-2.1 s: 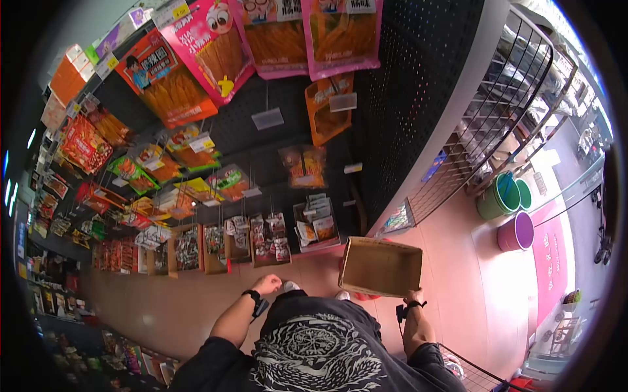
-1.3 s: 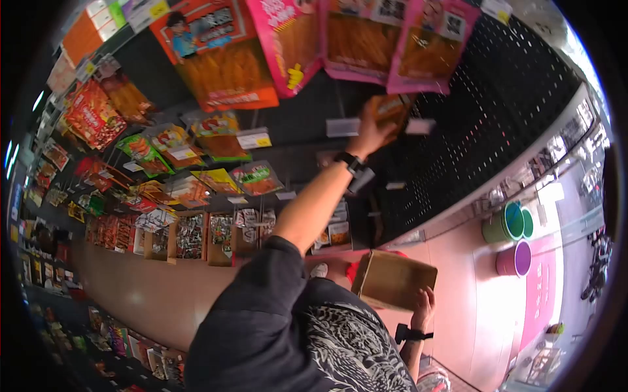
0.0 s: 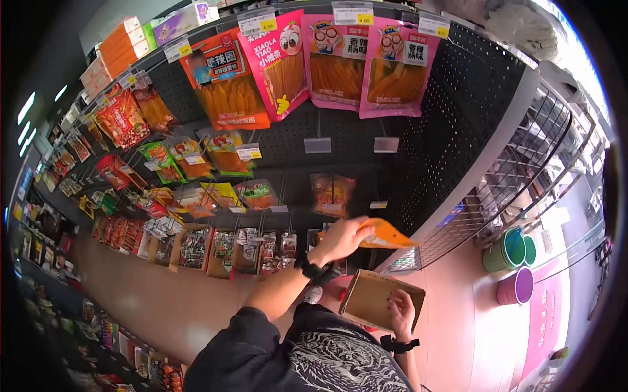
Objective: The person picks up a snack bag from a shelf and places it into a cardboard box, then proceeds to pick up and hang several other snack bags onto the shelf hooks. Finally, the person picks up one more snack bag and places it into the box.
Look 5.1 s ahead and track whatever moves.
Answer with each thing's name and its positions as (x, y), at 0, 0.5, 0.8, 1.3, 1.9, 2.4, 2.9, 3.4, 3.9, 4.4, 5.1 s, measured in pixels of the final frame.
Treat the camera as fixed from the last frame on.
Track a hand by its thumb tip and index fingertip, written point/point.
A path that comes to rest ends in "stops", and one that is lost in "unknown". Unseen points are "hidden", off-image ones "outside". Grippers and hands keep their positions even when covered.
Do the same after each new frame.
open cardboard box: (382, 302) (382, 302) (382, 302) (379, 302) (374, 305) (371, 304) (363, 301) (372, 293) (368, 288) (352, 291) (302, 294)
orange snack bag: (386, 235) (377, 312) (379, 301) (380, 305) (364, 303) stops
left hand: (372, 229)/(370, 227) (369, 307)/(369, 302) (323, 300)/(325, 301) (253, 347)/(254, 349) (248, 356)/(251, 358) (243, 360)/(247, 361) (249, 364)/(252, 366) (279, 383)/(280, 384) outside outside outside
right hand: (390, 302)/(395, 293) (396, 313)/(396, 310) (388, 307)/(385, 305) (401, 315)/(401, 311) (376, 341)/(377, 335) (373, 380)/(375, 381) (375, 349)/(378, 344) (388, 320)/(390, 324) (387, 318)/(387, 322) (386, 327)/(383, 322) (321, 291)/(324, 294)

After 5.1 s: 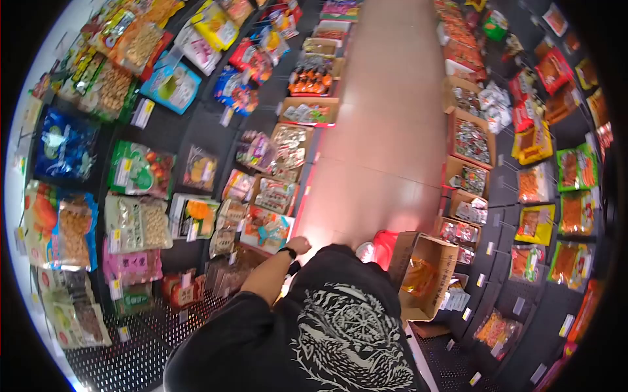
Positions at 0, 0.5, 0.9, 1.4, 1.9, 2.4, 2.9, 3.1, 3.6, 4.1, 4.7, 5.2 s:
open cardboard box: (424, 276) (420, 267) (408, 258) (414, 233) (401, 259) (410, 239) (408, 235) (418, 239) (410, 252) (414, 259) (437, 253) (416, 275)
left hand: (311, 248)/(306, 247) (313, 240)/(312, 243) (333, 146)/(332, 149) (361, 120)/(359, 123) (359, 133)/(356, 135) (372, 140)/(369, 142) (380, 140)/(378, 141) (393, 143)/(390, 144) (408, 149)/(403, 148) (434, 151)/(429, 152) (452, 140)/(448, 142) (453, 143)/(448, 143)
right hand: (432, 315)/(428, 314) (407, 309)/(406, 312) (373, 285)/(370, 286) (372, 244)/(369, 247) (353, 252)/(353, 256) (372, 247)/(369, 253) (373, 252)/(368, 250) (382, 251)/(378, 256) (383, 281)/(381, 285) (389, 275)/(382, 286) (441, 220)/(431, 227) (423, 238)/(417, 249)

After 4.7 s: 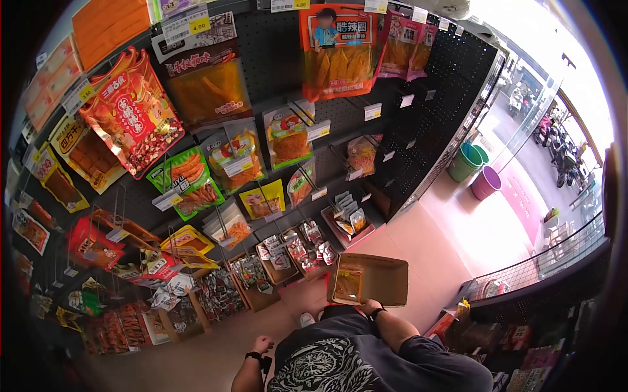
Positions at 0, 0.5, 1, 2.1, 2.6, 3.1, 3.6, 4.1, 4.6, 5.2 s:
open cardboard box: (369, 280) (389, 275) (396, 265) (402, 259) (402, 259) (402, 259) (402, 259) (402, 259) (402, 259) (409, 246)
orange snack bag: (348, 283) (348, 283) (348, 283) (348, 283) (348, 283) (348, 283) (348, 283) hidden hidden (403, 251)
clear yellow-green snack bag: (289, 136) (289, 136) (289, 136) (288, 138) (303, 175) (358, 230) (395, 254) (376, 265) (376, 269) (399, 258)
left hand: (270, 339)/(272, 340) (272, 337)/(273, 339) (298, 271)/(298, 270) (284, 146)/(277, 144) (283, 164)/(285, 166) (351, 222)/(350, 226) (365, 244)/(364, 242) (344, 277)/(344, 279) (358, 266)/(345, 262) (387, 231)/(383, 227)
right hand: (353, 305)/(359, 303) (368, 299)/(375, 293) (390, 284)/(389, 285) (380, 241)/(377, 237) (381, 240)/(375, 235) (388, 247)/(384, 234) (403, 257)/(403, 254) (390, 258)/(396, 257) (389, 264)/(390, 266) (413, 263)/(414, 263)

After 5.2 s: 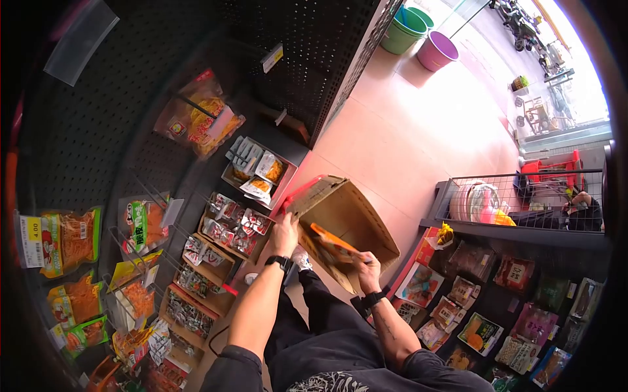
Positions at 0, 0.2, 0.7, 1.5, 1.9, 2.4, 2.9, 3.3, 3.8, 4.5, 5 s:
open cardboard box: (341, 232) (339, 223) (336, 221) (340, 222) (315, 237) (309, 239) (313, 236) stops
red plastic stool: (302, 196) (302, 196) (302, 196) (295, 206) (293, 225) (291, 249) stops
orange snack bag: (334, 240) (336, 206) (304, 204) stops
clear yellow-green snack bag: (332, 250) (334, 216) (299, 218) (299, 218) (299, 218) (299, 218) (299, 218) (299, 218) (299, 218) hidden hidden
clear yellow-green snack bag: (69, 240) (69, 240) (69, 240) (69, 240) (69, 240) (69, 240) (61, 242) (102, 340) (160, 348) (293, 230) (292, 227)
left hand: (297, 220)/(290, 212) (295, 223)/(281, 209) (305, 253)/(308, 238) (302, 236)/(294, 235) (300, 259)/(300, 259) (202, 307)/(201, 298) (67, 267)/(72, 261) (79, 356)/(81, 349) (136, 352)/(135, 340) (178, 368)/(171, 357) (91, 314)/(80, 318)
right hand: (354, 257)/(355, 256) (350, 227)/(350, 220) (348, 252)/(365, 233) (336, 272)/(333, 263) (328, 283)/(321, 275) (304, 286)/(303, 274) (188, 345)/(178, 325) (111, 335)/(101, 300) (188, 347)/(194, 346) (314, 239)/(313, 231) (250, 327)/(246, 316)

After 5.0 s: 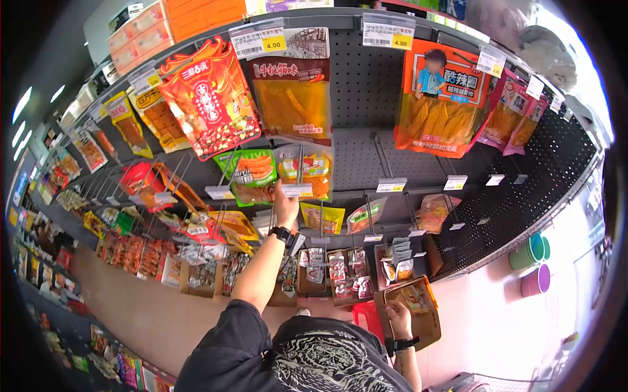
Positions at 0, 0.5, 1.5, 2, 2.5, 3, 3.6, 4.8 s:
clear yellow-green snack bag: (305, 171) (301, 185) (370, 270) (424, 300) (409, 301) (402, 298) (402, 298) hidden
clear yellow-green snack bag: hidden hidden (307, 172) (307, 172) (307, 172) (313, 168) (305, 212) (406, 298)
left hand: (295, 192)/(280, 179) (282, 197)/(285, 203) (329, 260)/(329, 254) (367, 300)/(368, 295) (299, 226)/(298, 222) (299, 186)/(286, 180) (277, 218)/(282, 219) (351, 303)/(352, 298)
right hand: (387, 308)/(388, 302) (346, 311)/(348, 305) (389, 294)/(388, 278) (427, 315)/(429, 309) (408, 309)/(412, 303) (357, 308)/(358, 301) (347, 278)/(350, 269) (411, 311)/(418, 305)

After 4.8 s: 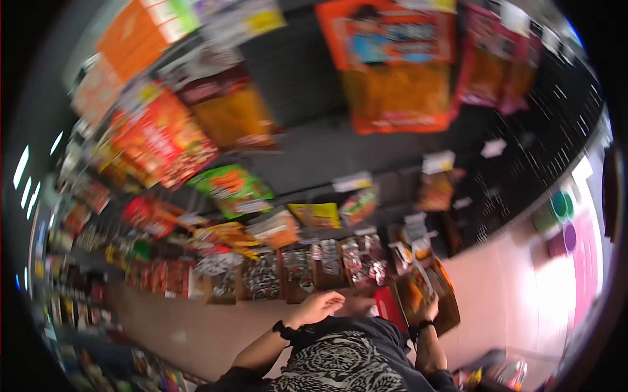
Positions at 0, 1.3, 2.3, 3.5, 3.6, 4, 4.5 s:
bright green snack bag: (233, 190) (225, 228) (442, 311) (432, 317) stops
bright green snack bag: hidden (232, 181) (232, 181) (237, 189) (231, 197) (216, 239) (243, 273)
left hand: (340, 307)/(342, 300) (193, 229)/(199, 230) (349, 289)/(352, 289) (216, 193)/(219, 192) (210, 198)/(212, 194) (192, 227)/(196, 221) (215, 257)/(216, 249)
right hand: (424, 298)/(432, 291) (250, 255)/(260, 235) (445, 320)/(449, 314) (310, 293)/(311, 284) (305, 294)/(305, 284) (280, 285)/(283, 277) (257, 295)/(265, 283)

